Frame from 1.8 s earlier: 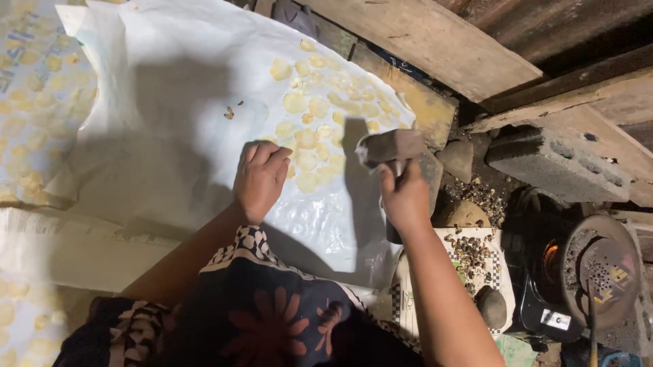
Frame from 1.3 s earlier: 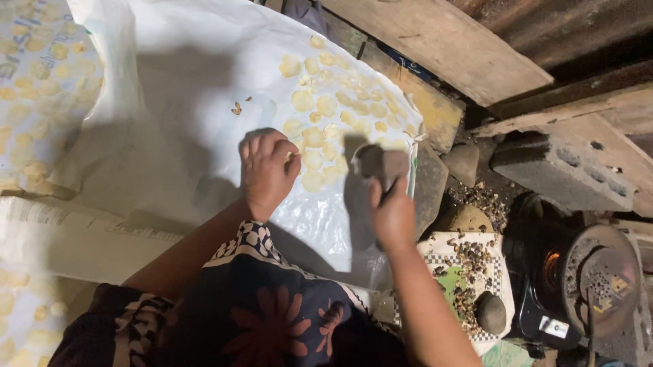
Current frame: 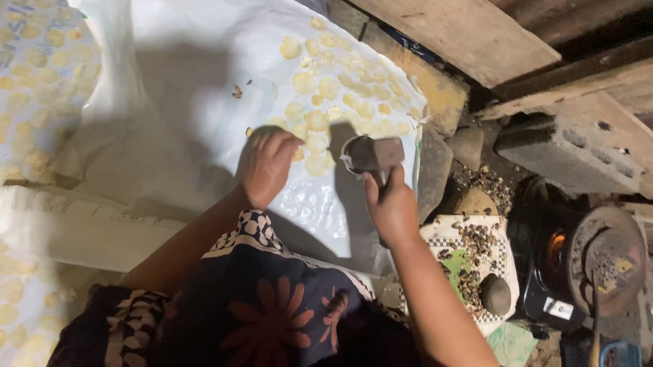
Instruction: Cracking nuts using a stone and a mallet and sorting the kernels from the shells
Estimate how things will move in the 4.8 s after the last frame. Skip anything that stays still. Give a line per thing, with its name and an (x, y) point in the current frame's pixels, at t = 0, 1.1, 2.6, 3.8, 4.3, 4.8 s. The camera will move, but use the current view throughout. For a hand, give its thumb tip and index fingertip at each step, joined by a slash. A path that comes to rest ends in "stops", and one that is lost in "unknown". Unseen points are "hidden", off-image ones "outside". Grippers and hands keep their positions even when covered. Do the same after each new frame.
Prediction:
mallet with plastic-wrapped head: (374, 157) (372, 147) (334, 162) (340, 156) (326, 173) (353, 166)
left hand: (295, 143)/(301, 141) (225, 128)/(224, 124) (287, 161)/(282, 148) (286, 156)/(278, 143) (276, 155)/(273, 152) (287, 162)/(286, 159)
right hand: (366, 179)/(387, 178) (359, 174)/(383, 175) (333, 186)/(353, 184) (332, 184)/(360, 188) (325, 198)/(346, 199) (338, 189)/(354, 178)

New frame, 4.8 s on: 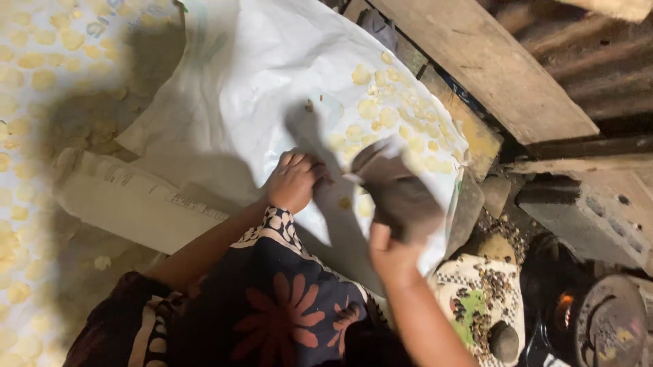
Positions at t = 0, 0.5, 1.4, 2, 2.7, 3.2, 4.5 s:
mallet with plastic-wrapped head: (396, 192) (366, 167) (341, 164) (361, 181) (413, 235) (425, 233) (517, 184)
left hand: (325, 176)/(323, 172) (321, 168)/(313, 157) (307, 153)/(303, 156) (291, 171)/(287, 172) (407, 185)/(395, 174) (388, 183)/(390, 182) (388, 180)/(389, 176)
right hand: (377, 210)/(395, 203) (355, 193)/(379, 198) (337, 187)/(359, 179) (355, 201)/(374, 203) (401, 251)/(415, 260) (414, 252)/(428, 260) (493, 197)/(502, 209)

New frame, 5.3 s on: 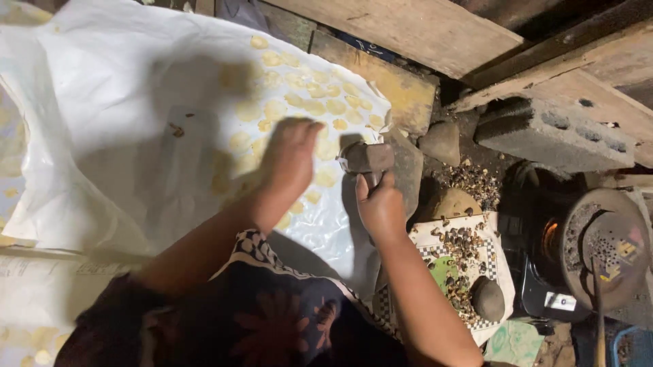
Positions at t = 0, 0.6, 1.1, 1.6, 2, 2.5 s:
mallet with plastic-wrapped head: (367, 160) (368, 151) (377, 161) (354, 158) (368, 149) (349, 159)
left hand: (315, 144)/(323, 124) (283, 173)/(283, 167) (328, 172)/(324, 169) (294, 140)/(294, 115) (268, 152)/(242, 113) (275, 169)/(258, 123)
right hand: (362, 179)/(381, 185) (363, 169)/(380, 176) (365, 183)/(379, 197) (348, 177)/(366, 184) (358, 169)/(386, 168) (340, 182)/(362, 188)

